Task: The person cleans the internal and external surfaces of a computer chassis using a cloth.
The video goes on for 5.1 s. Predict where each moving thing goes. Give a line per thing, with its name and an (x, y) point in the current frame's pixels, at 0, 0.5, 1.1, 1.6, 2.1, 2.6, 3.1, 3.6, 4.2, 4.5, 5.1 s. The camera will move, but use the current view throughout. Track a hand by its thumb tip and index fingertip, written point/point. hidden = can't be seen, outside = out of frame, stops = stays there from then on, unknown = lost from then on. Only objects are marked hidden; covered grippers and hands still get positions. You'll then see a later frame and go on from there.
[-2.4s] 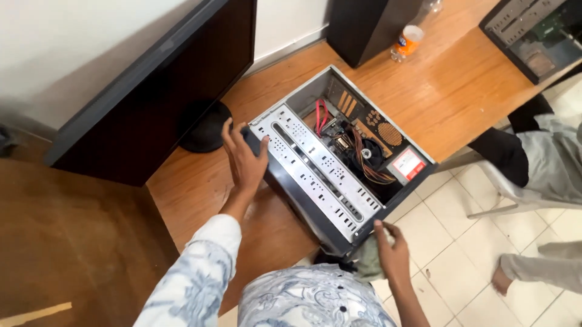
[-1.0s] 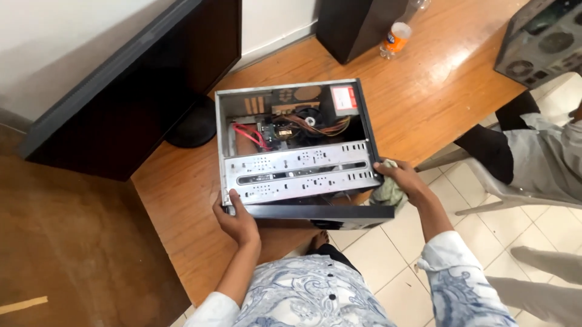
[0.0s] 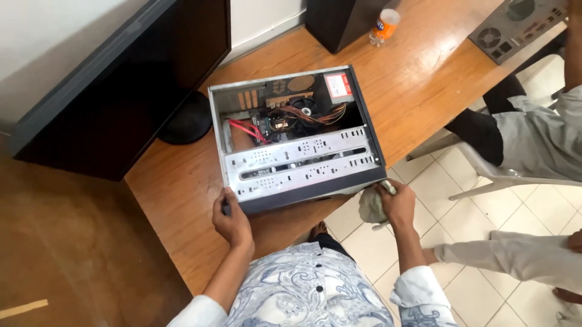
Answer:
open computer chassis: (293, 141) (305, 132) (304, 130) (305, 133) (305, 134) (299, 133) (297, 136) (303, 135) (307, 134) (296, 133) (279, 136)
off-white cleaning cloth: (374, 203) (377, 196) (361, 189) (361, 188) (331, 200) (306, 158) (325, 168) (334, 169) (377, 157) (349, 160) (362, 162)
left hand: (227, 189)/(227, 190) (284, 194)/(241, 185) (287, 209)/(286, 184) (283, 211)/(276, 175) (289, 212)/(272, 158) (288, 211)/(266, 158) (291, 209)/(265, 157) (293, 211)/(269, 155) (294, 208)/(270, 155) (294, 210)/(270, 157) (279, 207)/(252, 161)
right hand: (377, 185)/(381, 180) (384, 181)/(392, 177) (373, 176)/(375, 169) (367, 182)/(377, 171) (352, 189)/(351, 185) (297, 202)/(291, 181) (319, 208)/(317, 185) (327, 210)/(322, 189) (355, 191)/(358, 170) (338, 204)/(333, 178) (339, 191)/(351, 167)

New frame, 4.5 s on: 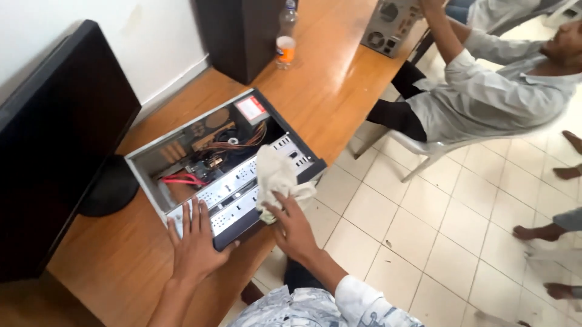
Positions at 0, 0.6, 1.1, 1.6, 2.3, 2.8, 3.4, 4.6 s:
open computer chassis: (225, 171) (213, 177) (217, 168) (215, 175) stops
off-white cleaning cloth: (280, 182) (294, 180) (276, 171) (256, 204) (304, 173) (290, 173) (255, 179) (269, 170)
left hand: (242, 245)/(204, 201) (231, 246)/(190, 209) (233, 242)/(191, 202) stops
right hand: (283, 227)/(269, 203) (281, 213)/(285, 188) (264, 215)/(258, 192) (270, 245)/(259, 230) (289, 204)/(287, 183) (278, 207)/(273, 190) (256, 216)/(242, 198) (253, 195)/(255, 183)

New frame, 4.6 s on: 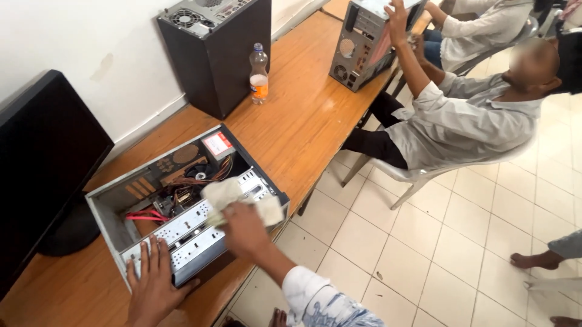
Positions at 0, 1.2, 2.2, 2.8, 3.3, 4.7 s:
open computer chassis: (186, 207) (196, 205) (202, 201) (197, 202) (196, 202) (190, 207)
off-white cleaning cloth: (236, 202) (229, 217) (230, 217) (248, 188) (208, 212) (239, 187)
right hand: (220, 227)/(222, 214) (241, 253)/(224, 238) (242, 239)/(228, 221) (256, 209)/(247, 193) (203, 243)/(195, 224) (219, 213)/(222, 193)

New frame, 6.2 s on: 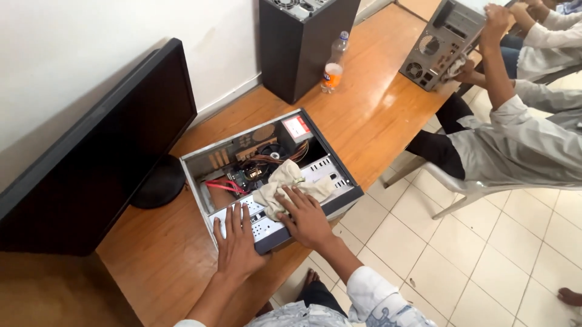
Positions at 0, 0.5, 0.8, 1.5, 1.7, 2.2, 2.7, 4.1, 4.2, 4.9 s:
off-white cleaning cloth: (289, 186) (305, 173) (323, 167) (378, 193) (354, 212) (334, 170) (298, 189) (317, 183) (317, 181) (309, 197)
left hand: (272, 254)/(241, 205) (279, 247)/(245, 205) (278, 250)/(245, 207) (276, 250)/(244, 207) (279, 254)/(247, 208) (286, 249)/(246, 211) stops
right hand: (278, 215)/(277, 194) (286, 196)/(293, 174) (300, 187)/(308, 166) (396, 209)/(396, 208) (361, 203)/(358, 200) (330, 199)/(332, 184) (288, 217)/(291, 195) (333, 188)/(334, 181) (334, 197)/(336, 181) (304, 219)/(302, 205)

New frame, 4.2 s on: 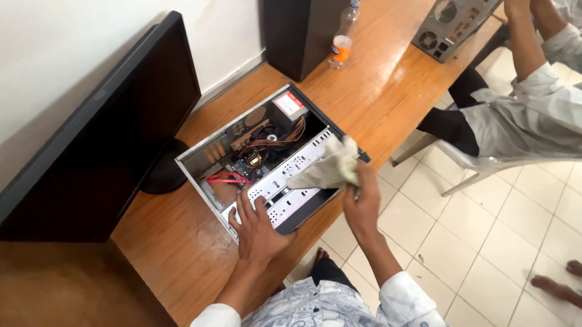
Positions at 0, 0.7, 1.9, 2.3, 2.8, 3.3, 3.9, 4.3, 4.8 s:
off-white cleaning cloth: (329, 165) (321, 182) (343, 167) (347, 160) (351, 156) (324, 146) (290, 175) (286, 180) (287, 185)
right hand: (347, 182)/(349, 165) (315, 205)/(313, 190) (311, 211)/(327, 171) (327, 184)/(331, 164) (318, 175)/(337, 153) (291, 172)/(304, 148) (273, 204)/(279, 174) (272, 213)/(276, 185) (276, 216)/(276, 193)

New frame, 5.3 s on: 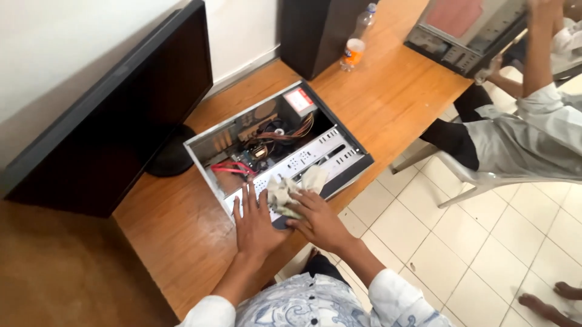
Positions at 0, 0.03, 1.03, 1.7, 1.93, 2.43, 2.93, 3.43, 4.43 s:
open computer chassis: (277, 157) (277, 159) (273, 158) (281, 160) (280, 159) (286, 156) (290, 158) (291, 157) (284, 156)
off-white cleaning cloth: (295, 189) (296, 191) (364, 142) (349, 129) (322, 103) (308, 84) (309, 88) (294, 96) (282, 125)
left hand: (293, 226)/(264, 191) (294, 225)/(264, 191) (292, 229)/(263, 191) (295, 229)/(266, 192) (298, 225)/(267, 189) (302, 218)/(271, 186) stops
right hand: (300, 217)/(295, 202) (300, 221)/(293, 209) (340, 153)/(360, 139) (322, 149)/(335, 128) (309, 128)/(320, 107) (297, 114)/(307, 90) (290, 120)/(293, 96) (284, 136)/(294, 123) (286, 136)/(280, 131)

